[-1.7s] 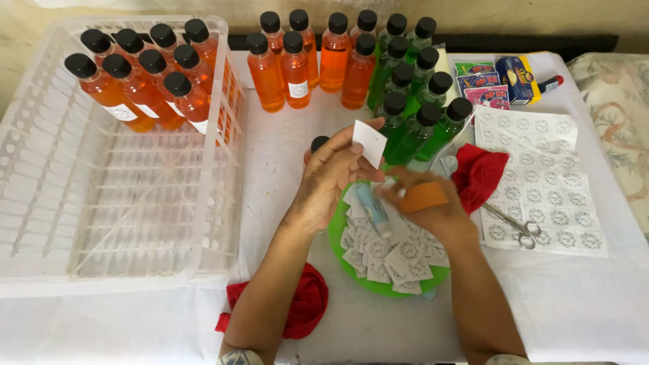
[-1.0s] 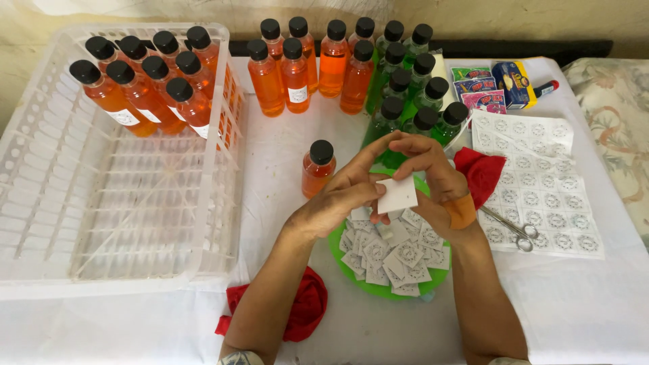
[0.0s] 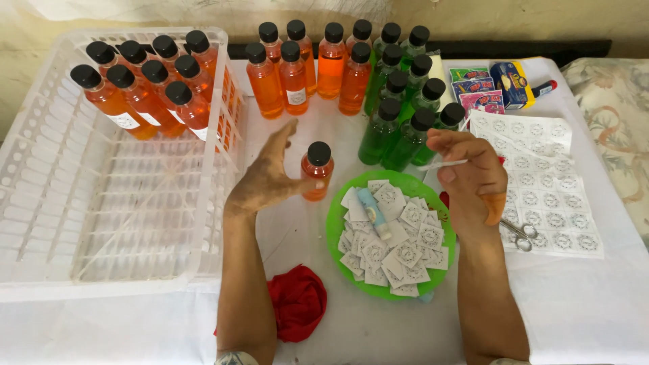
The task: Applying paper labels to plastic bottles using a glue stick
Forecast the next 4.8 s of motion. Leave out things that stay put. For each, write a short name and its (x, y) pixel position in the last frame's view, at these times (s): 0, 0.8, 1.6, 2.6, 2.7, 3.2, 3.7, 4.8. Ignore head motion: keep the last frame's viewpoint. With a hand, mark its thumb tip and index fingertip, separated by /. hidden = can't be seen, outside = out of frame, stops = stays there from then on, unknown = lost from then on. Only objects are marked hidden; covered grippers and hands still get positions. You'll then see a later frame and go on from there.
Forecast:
white paper label: (444, 164) (501, 109) (367, 162) (348, 166) (348, 167) (347, 169) (344, 171) (342, 174)
orange drink bottle with black cap: (316, 172) (297, 143) (324, 130) (323, 128) (325, 130) (326, 131) (325, 132) (335, 140)
left hand: (330, 188)/(297, 123) (294, 154)/(315, 121) (308, 139)/(327, 107) (340, 164)/(340, 106) (341, 166)/(339, 109) (337, 165)/(339, 109) (334, 165)/(340, 111) (330, 165)/(347, 127)
right hand: (443, 167)/(448, 162) (488, 130)/(487, 116) (384, 165)/(390, 143) (366, 169)/(377, 137) (363, 170)/(377, 137) (363, 172)/(375, 139) (358, 173)/(377, 137) (359, 181)/(384, 112)

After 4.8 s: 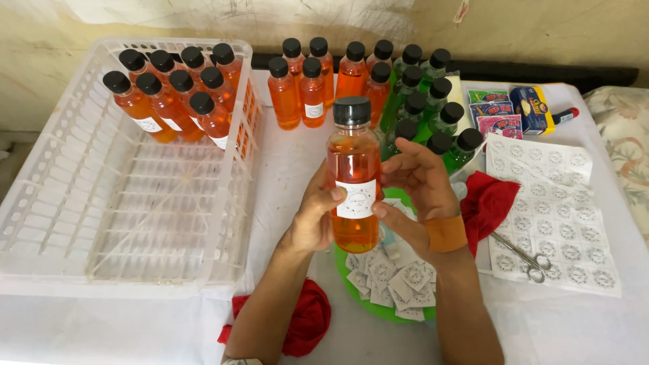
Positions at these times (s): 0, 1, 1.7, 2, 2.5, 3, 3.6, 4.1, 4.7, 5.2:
white paper label: (356, 199) (376, 198) (374, 211) (372, 206) (358, 198) (342, 204) (357, 210) (372, 225) (370, 181) (365, 106)
orange drink bottle with black cap: (354, 176) (366, 175) (375, 182) (370, 181) (360, 179) (354, 187) (362, 185) (381, 202) (388, 206) (372, 102)
left hand: (345, 191)/(364, 152) (368, 199)/(372, 136) (372, 191)/(388, 141) (358, 177)/(382, 138) (340, 164)/(381, 161) (307, 156)/(384, 171) (332, 167)/(378, 151) (365, 187)/(389, 154) (400, 228)/(401, 182) (244, 81)/(223, 37)
right hand: (372, 208)/(403, 141) (355, 218)/(406, 139) (378, 197)/(410, 135) (391, 186)/(412, 132) (366, 225)/(407, 139) (404, 219)/(403, 141) (411, 215)/(398, 138) (379, 203)/(386, 171) (379, 209)/(389, 174) (477, 229)/(497, 171)

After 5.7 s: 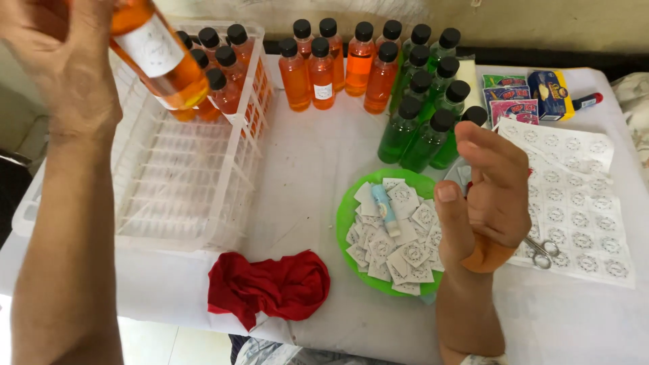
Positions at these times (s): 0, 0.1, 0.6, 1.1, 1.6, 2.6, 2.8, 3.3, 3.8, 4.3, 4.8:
white paper label: (150, 46) (157, 71) (201, 125) (207, 119) stops
orange drink bottle with black cap: (147, 43) (150, 63) (193, 114) (202, 108) stops
orange drink bottle with black cap: (321, 75) (321, 75) (321, 75) (321, 75) (321, 75) (321, 75) (321, 75) (346, 82) (361, 100) (334, 89) (282, 101)
left hand: outside/(100, 11) (126, 13)/(116, 30) (190, 99)/(187, 89) (196, 103)/(196, 77) (195, 91)/(187, 82) (318, 73)/(319, 27) (328, 74)/(324, 29) (344, 83)/(339, 58) (321, 83)/(292, 50) (353, 141)/(346, 84) (331, 158)/(337, 98)
right hand: (447, 181)/(468, 151) (438, 183)/(453, 154) (420, 182)/(432, 161) (408, 179)/(418, 157) (388, 178)/(395, 157) (577, 215)/(626, 217) (572, 223)/outside (550, 223)/outside (369, 161)/(405, 105) (355, 168)/(408, 117) (340, 180)/(384, 131)

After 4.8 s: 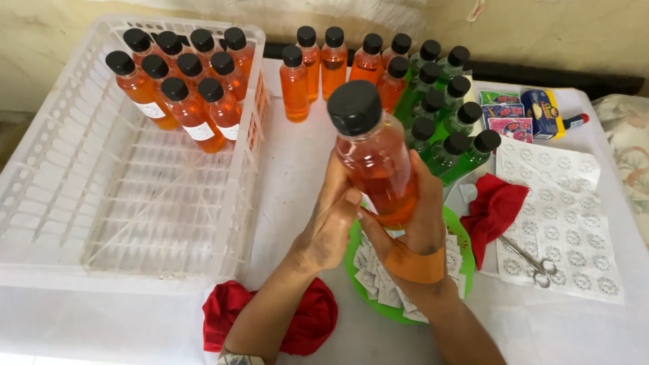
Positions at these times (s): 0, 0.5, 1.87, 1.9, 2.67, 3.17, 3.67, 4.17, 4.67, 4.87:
orange drink bottle with black cap: (376, 160) (379, 159) (200, 285) (190, 292) (535, 284) (475, 243) (387, 198) (344, 228) (249, 212) (220, 222)
red cloth: (284, 318) (284, 318) (290, 328) (290, 329) (397, 246) (511, 221) (373, 226) (360, 273) (331, 315) (315, 326)
left hand: (363, 189)/(365, 121) (373, 205)/(365, 121) (144, 340)/(152, 197) (153, 331)/(160, 196) (377, 227)/(379, 143) (465, 266)/(466, 194) (353, 207)/(345, 142) (319, 259)/(330, 182) (226, 245)/(188, 153) (197, 261)/(155, 164)
right hand: (363, 207)/(415, 158) (363, 210)/(418, 159) (291, 293)/(294, 293) (289, 296)/(291, 293) (387, 277)/(407, 235) (545, 200)/(538, 165) (381, 238)/(399, 196) (362, 188)/(361, 218) (320, 284)/(350, 315) (311, 316)/(302, 295)

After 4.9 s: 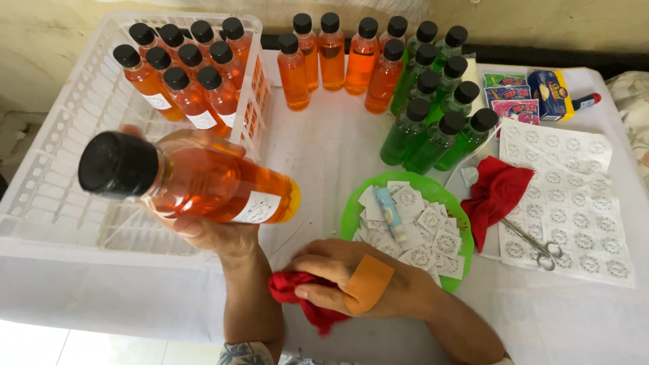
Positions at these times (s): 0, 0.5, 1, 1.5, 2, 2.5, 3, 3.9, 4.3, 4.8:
orange drink bottle with black cap: (198, 184) (253, 258) (274, 286) (239, 270) (106, 95) (155, 103) (166, 105) (168, 105) stops
red cloth: (307, 299) (316, 284) stops
left hand: (183, 224)/(148, 140) (206, 314)/(231, 191) outside/(257, 222) (171, 293)/(222, 222) (88, 58)/(72, 54) (148, 88)/(139, 91) (147, 93)/(153, 73) (159, 89)/(152, 75) (169, 111)/(160, 87) (178, 100)/(156, 76)
right hand: (302, 289)/(296, 271) (329, 306)/(322, 270) (319, 355)/(318, 282) (299, 341)/(294, 245) (326, 284)/(324, 238) (332, 268)/(332, 232) (329, 261)/(329, 224) (317, 259)/(312, 225) (319, 259)/(312, 224) (313, 260)/(305, 227)

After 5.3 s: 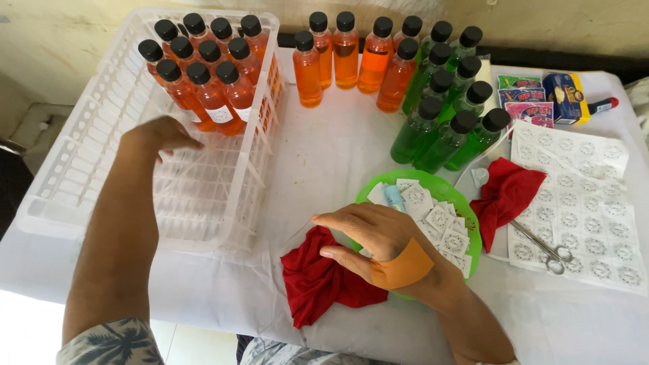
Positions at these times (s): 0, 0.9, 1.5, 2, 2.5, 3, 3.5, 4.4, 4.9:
orange drink bottle with black cap: (398, 77) (398, 77) (398, 77) (398, 77) (398, 77) (398, 77) (398, 77) (393, 81) (370, 102)
red cloth: (322, 279) (322, 279) (322, 279) (322, 279) (322, 279) (322, 279) (336, 277) (331, 276) (315, 277)
left hand: (206, 147)/(189, 142) (211, 141)/(194, 149) (174, 121)/(164, 110) (167, 127)/(171, 114) (168, 126)/(172, 107) (211, 143)/(216, 122) (334, 275)/(337, 274) (335, 284)/(322, 272) (321, 277)/(325, 242)
right hand: (324, 252)/(317, 220) (321, 249)/(316, 218) (322, 247)/(312, 221) (324, 243)/(317, 214) (321, 238)/(314, 211) (339, 218)/(335, 191) (642, 233)/outside (398, 64)/(407, 44) (370, 93)/(375, 72)

